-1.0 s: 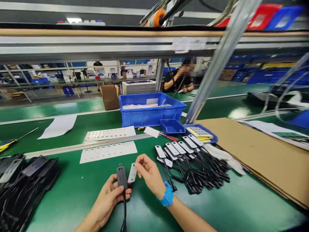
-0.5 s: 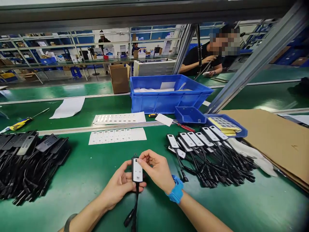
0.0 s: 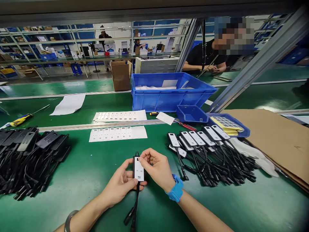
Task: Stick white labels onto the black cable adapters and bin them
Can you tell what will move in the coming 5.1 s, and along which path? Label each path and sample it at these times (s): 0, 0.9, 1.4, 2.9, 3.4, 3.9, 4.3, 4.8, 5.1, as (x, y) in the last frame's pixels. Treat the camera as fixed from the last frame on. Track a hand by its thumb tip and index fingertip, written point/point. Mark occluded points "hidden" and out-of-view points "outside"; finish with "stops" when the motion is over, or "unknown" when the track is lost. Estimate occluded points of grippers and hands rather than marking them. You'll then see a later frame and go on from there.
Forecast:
black cable adapter: (138, 169) (129, 163) (142, 145) hidden hidden hidden hidden hidden hidden
black cable adapter: hidden hidden hidden hidden (122, 151) (132, 166) (135, 166) (136, 168) (137, 169)
white label: (139, 169) (129, 163) (142, 145) hidden hidden hidden hidden hidden hidden
white label: hidden hidden hidden hidden hidden (136, 158) (137, 161) (138, 168) (138, 169)
left hand: (142, 178)/(138, 161) (127, 161)/(130, 156) (124, 155)/(127, 145) unknown
right hand: (139, 158)/(141, 161) (128, 171)/(128, 148) (143, 153)/(142, 133) unknown

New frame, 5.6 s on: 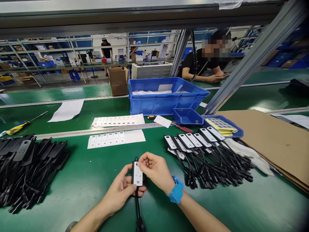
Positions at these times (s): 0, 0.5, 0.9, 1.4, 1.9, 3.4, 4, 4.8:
black cable adapter: (138, 174) (130, 170) (128, 170) (177, 136) hidden hidden hidden hidden
black cable adapter: hidden hidden hidden hidden hidden (131, 171) (136, 173) (135, 173)
white label: (138, 174) (130, 170) (128, 170) (177, 136) hidden hidden hidden hidden
white label: hidden hidden hidden hidden hidden (138, 168) (137, 173) (136, 173)
left hand: (140, 182)/(136, 167) (127, 171)/(132, 165) (129, 168)/(128, 160) (114, 157)/(111, 145) (111, 159)/(108, 150) (135, 181)/(133, 165) (140, 183)/(137, 167) (139, 182)/(136, 168)
right hand: (137, 163)/(139, 165) (128, 181)/(128, 156) (130, 169)/(127, 154) (176, 140)/(171, 129) (125, 136)/(122, 136) (141, 158)/(143, 161) (136, 164)/(138, 166) (136, 163)/(138, 157)

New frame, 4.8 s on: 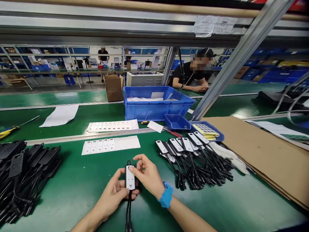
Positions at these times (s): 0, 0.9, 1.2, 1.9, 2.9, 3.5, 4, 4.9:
black cable adapter: (130, 177) (124, 160) (165, 138) hidden hidden hidden hidden hidden
black cable adapter: (16, 165) (16, 165) (16, 165) (16, 165) (29, 159) (127, 175) (130, 178) (131, 179)
white label: (130, 177) (124, 160) (165, 138) hidden hidden hidden hidden hidden
white label: hidden hidden hidden hidden (124, 168) (131, 174) (131, 177) (131, 178)
right hand: (131, 168)/(133, 161) (122, 172)/(124, 151) (169, 146)/(163, 138) (114, 147)/(113, 142) (131, 165)/(132, 165) (132, 164)/(135, 167) (131, 167)/(133, 170) (131, 168)/(133, 157)

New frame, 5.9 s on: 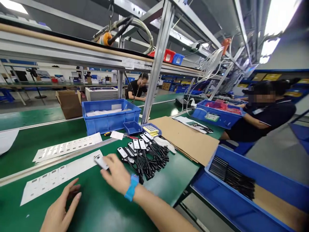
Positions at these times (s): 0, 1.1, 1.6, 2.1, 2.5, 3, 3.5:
black cable adapter: hidden outside outside outside (75, 197) (90, 198) (92, 199)
white label: (62, 174) (62, 183) (77, 198) (83, 189) (90, 186) (90, 196) (91, 198)
white label backing sheet: (65, 174) (70, 180) (70, 176) stops
left hand: (78, 193)/(77, 179) (56, 206)/(57, 193) outside outside (81, 198)/(82, 192) (93, 210)/(93, 194) (94, 208)/(95, 194)
right hand: (104, 170)/(101, 158) (67, 175)/(66, 177) (87, 188)/(89, 190) (93, 180)/(95, 183) (98, 174)/(100, 179) (92, 184)/(95, 186) (92, 187)/(95, 188)

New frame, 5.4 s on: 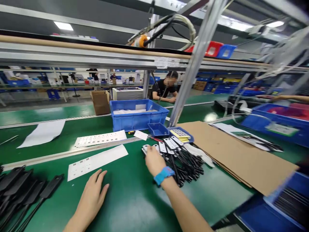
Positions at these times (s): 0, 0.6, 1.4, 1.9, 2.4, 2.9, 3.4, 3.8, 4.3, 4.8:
black cable adapter: (51, 186) (51, 186) (79, 173) (116, 184) (119, 188) (119, 188) (120, 188) (119, 189) (114, 186) (115, 173)
white label: (88, 164) (88, 164) (116, 175) (119, 179) (119, 185) (119, 185) (120, 186) (119, 186) (113, 184) (116, 172)
left hand: (107, 183)/(108, 171) (77, 189)/(82, 181) (81, 175)/(76, 171) (118, 193)/(117, 180) (120, 196)/(120, 182) (121, 193)/(120, 181) (121, 193)/(121, 182) (121, 194)/(121, 183) (111, 180)/(116, 177) (107, 176)/(109, 168)
right hand: (148, 155)/(145, 147) (91, 165)/(90, 162) (121, 170)/(122, 170) (122, 170)/(123, 174) (119, 175)/(120, 178) (119, 176)/(119, 177) (120, 176)/(121, 171) (120, 175)/(122, 169) (111, 196)/(112, 169) (116, 182)/(115, 160)

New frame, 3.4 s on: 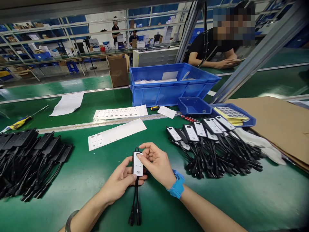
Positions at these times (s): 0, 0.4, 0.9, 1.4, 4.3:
black cable adapter: (138, 164) (137, 164) (131, 161) (133, 150) hidden
white label: (138, 164) (137, 164) (131, 161) (133, 149) hidden
white label: (99, 139) (99, 139) (99, 139) (99, 139) (155, 140)
left hand: (140, 173)/(139, 160) (141, 174)/(139, 161) (129, 158)/(134, 154) (124, 153)/(126, 144) (130, 153)/(128, 149)
right hand: (139, 154)/(139, 149) (138, 154)/(140, 147) (128, 172)/(129, 145) (133, 159)/(133, 137) (158, 138)/(157, 138)

